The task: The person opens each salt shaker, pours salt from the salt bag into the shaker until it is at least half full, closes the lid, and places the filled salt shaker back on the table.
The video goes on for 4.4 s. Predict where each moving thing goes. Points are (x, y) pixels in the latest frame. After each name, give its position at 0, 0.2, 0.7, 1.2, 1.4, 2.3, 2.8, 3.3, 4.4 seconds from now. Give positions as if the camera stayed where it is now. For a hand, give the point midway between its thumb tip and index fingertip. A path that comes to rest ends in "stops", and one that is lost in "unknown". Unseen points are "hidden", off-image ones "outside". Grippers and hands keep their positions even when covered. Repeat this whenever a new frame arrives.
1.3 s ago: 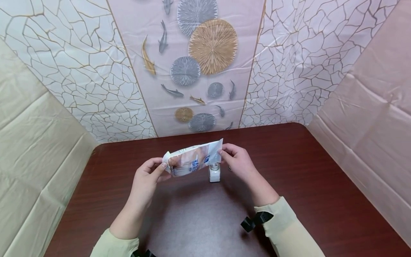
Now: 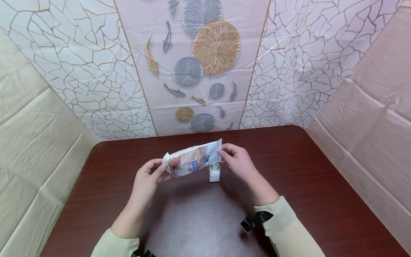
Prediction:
white plastic salt bag with blue lettering: (193, 159) (192, 160) (191, 161) (190, 161) (188, 160) (184, 166) (184, 173) (186, 178) (189, 184)
left hand: (171, 163) (171, 164) (170, 165) (169, 166) (168, 166) (167, 175) (166, 178) (170, 176) (187, 183)
right hand: (222, 151) (221, 151) (220, 151) (218, 151) (217, 150) (202, 153) (197, 157) (193, 162) (190, 168)

